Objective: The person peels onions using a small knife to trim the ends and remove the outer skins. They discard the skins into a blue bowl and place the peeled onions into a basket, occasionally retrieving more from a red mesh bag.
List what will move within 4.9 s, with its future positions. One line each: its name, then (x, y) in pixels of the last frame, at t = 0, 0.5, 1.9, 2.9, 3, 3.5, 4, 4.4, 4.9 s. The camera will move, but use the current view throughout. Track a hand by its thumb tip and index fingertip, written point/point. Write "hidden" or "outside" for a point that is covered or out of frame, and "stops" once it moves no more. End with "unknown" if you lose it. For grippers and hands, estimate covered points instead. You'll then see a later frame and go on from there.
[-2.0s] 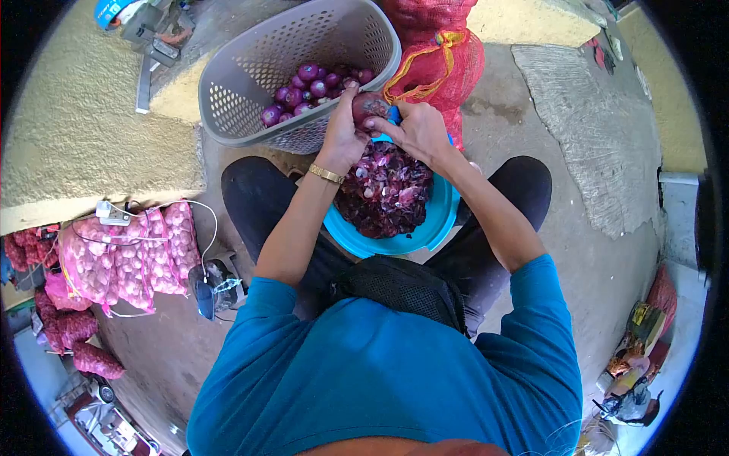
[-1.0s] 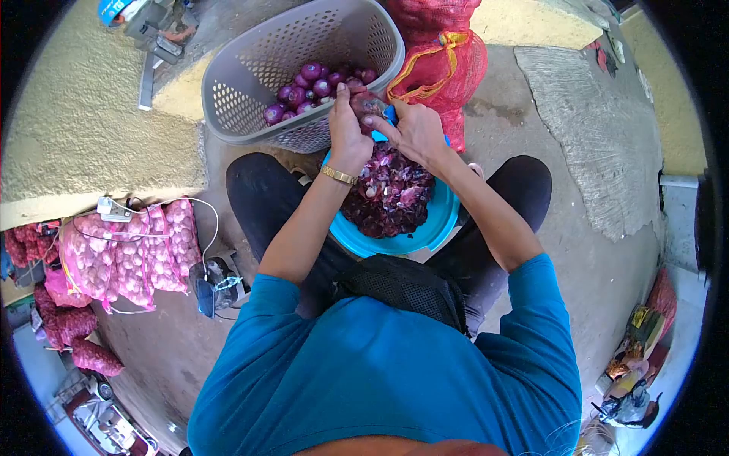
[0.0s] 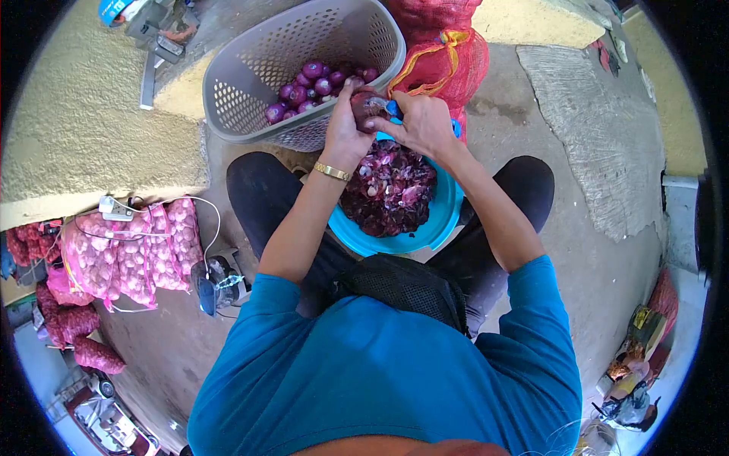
large red onion: (367, 108) (365, 106) (356, 102) (364, 96) (362, 94) (361, 101) (363, 109) (370, 114) (370, 119)
small blue-handled knife: (398, 109) (400, 107) (397, 110) (425, 89) (423, 84) (421, 95) (400, 103) (400, 106) (398, 116)
left hand: (344, 80)/(365, 87) (335, 72)/(371, 80) (329, 80)/(352, 79) (347, 84)/(361, 80) (343, 82)/(362, 78) (345, 80)/(363, 79) (346, 85)/(365, 86) (355, 89)/(375, 91) (357, 94)/(378, 96)
right hand: (371, 122)/(397, 105) (373, 114)/(396, 108) (372, 111)/(390, 116) (405, 83)/(416, 86) (405, 78)/(415, 81) (411, 77)/(409, 85) (373, 126)/(389, 94) (372, 129)/(390, 97) (369, 132)/(389, 103)

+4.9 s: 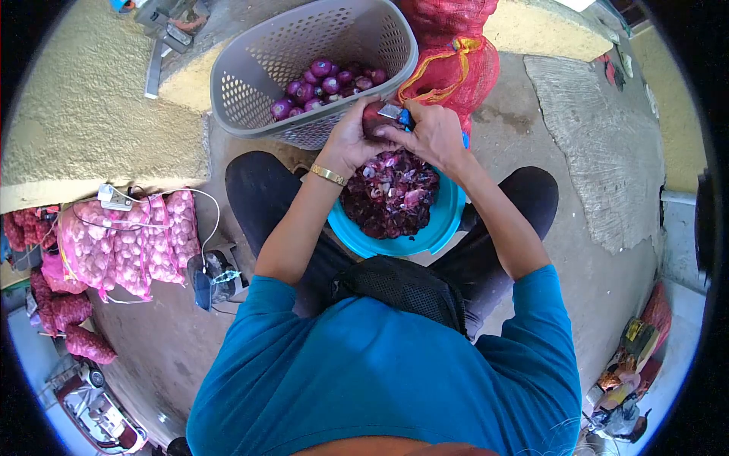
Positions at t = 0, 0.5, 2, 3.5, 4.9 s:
large red onion: (380, 121) (388, 127) (379, 106) (378, 104) (373, 100)
left hand: (369, 95)/(390, 98) (378, 101)/(396, 107) (357, 81)/(383, 81) (353, 76)/(382, 83) (348, 84)/(374, 76)
right hand: (380, 134)/(401, 106) (388, 137)/(413, 112) (383, 115)/(401, 116) (380, 114)/(401, 116) (385, 101)/(394, 125)

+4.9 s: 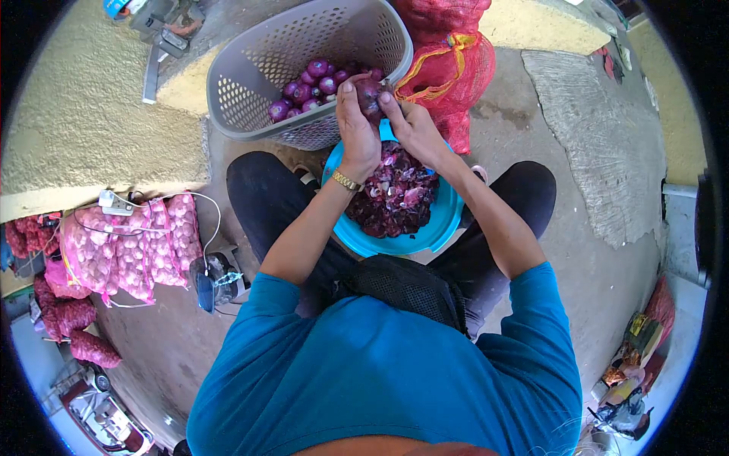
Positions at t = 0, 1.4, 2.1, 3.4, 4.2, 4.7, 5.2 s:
large red onion: (367, 99) (348, 90) hidden (362, 95) (365, 96) (362, 93) (372, 98)
small blue-handled knife: (401, 107) (398, 90) (401, 94) (402, 99) (410, 128) (419, 134) (414, 101)
left hand: (341, 84)/(368, 75) (325, 76)/(345, 64) unknown
right hand: (379, 100)/(390, 124) (380, 90)/(392, 92) (381, 93)/(394, 101) (379, 102)/(392, 97) (389, 143)/(412, 127) (396, 150)/(417, 133) (389, 102)/(409, 107)

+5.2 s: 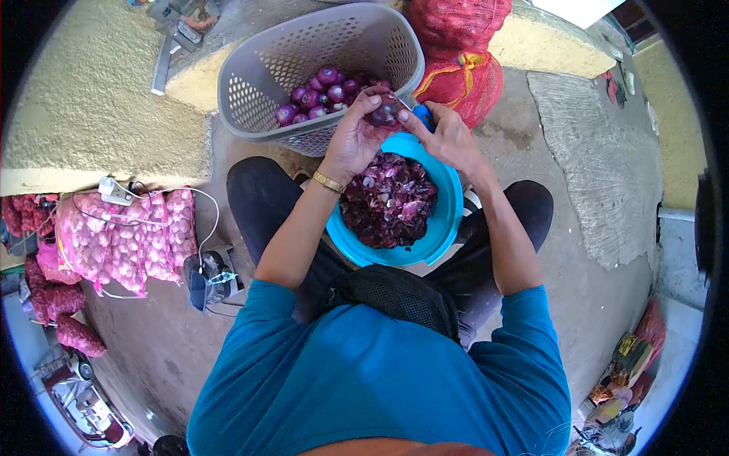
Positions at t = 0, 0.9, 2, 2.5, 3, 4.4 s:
large red onion: (384, 111) (390, 113) (367, 107) (364, 113) (365, 99) (372, 101)
small blue-handled knife: (424, 116) (428, 117) (418, 140) (431, 144) (407, 177) (409, 101)
left hand: (371, 98)/(386, 91) (372, 96)/(396, 92) (349, 90)/(368, 86) (349, 89)/(365, 92) (359, 81)/(369, 81) (353, 82)/(367, 79)
right hand: (400, 116)/(418, 122) (407, 114)/(421, 130) (399, 152)/(420, 140) (418, 152)/(440, 146) (493, 246)/(497, 234) (396, 95)/(400, 103)

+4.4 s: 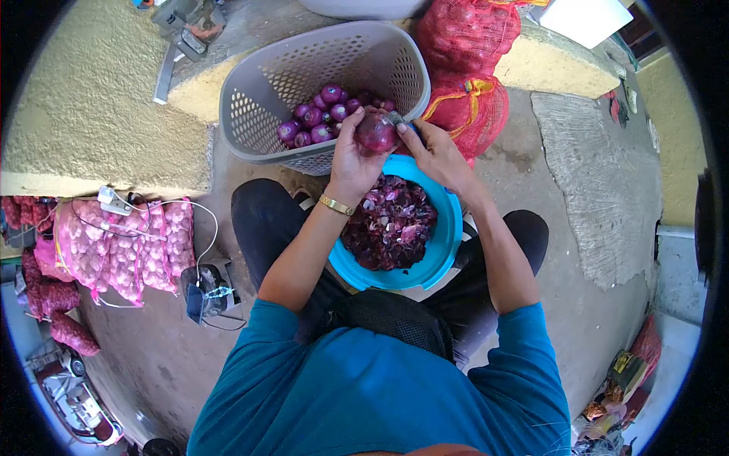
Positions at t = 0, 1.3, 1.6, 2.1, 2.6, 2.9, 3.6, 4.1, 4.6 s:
large red onion: (376, 132) (371, 129) (367, 131) (375, 134) (373, 132) (369, 130) (374, 123) (369, 118) (374, 125)
small blue-handled knife: (413, 133) (399, 146) (410, 128) (408, 133) (407, 136) (399, 167) (418, 149) (409, 167) (412, 131)
right hand: (401, 127)/(404, 134) (385, 142)/(397, 151) (392, 129)/(403, 135) (390, 134)/(401, 141) (388, 131)/(404, 150) (379, 177)/(399, 167) (386, 167)/(401, 152) (386, 179)/(394, 164) (401, 130)/(405, 133)

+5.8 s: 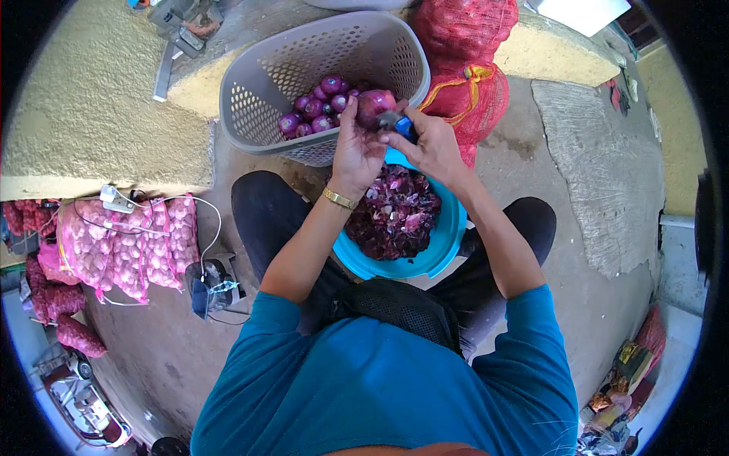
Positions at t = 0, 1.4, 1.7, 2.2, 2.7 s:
small blue-handled knife: (406, 128) (431, 113) (432, 114) (426, 121) (439, 114)
left hand: (351, 100)/(381, 97) (352, 98)/(367, 89) (368, 102)/(371, 90) (374, 103)/(370, 85) (385, 108)/(377, 86)
right hand: (385, 133)/(398, 121) (396, 117)/(399, 102) (399, 110)/(404, 103) (399, 116)/(397, 113) (408, 106)/(409, 105)

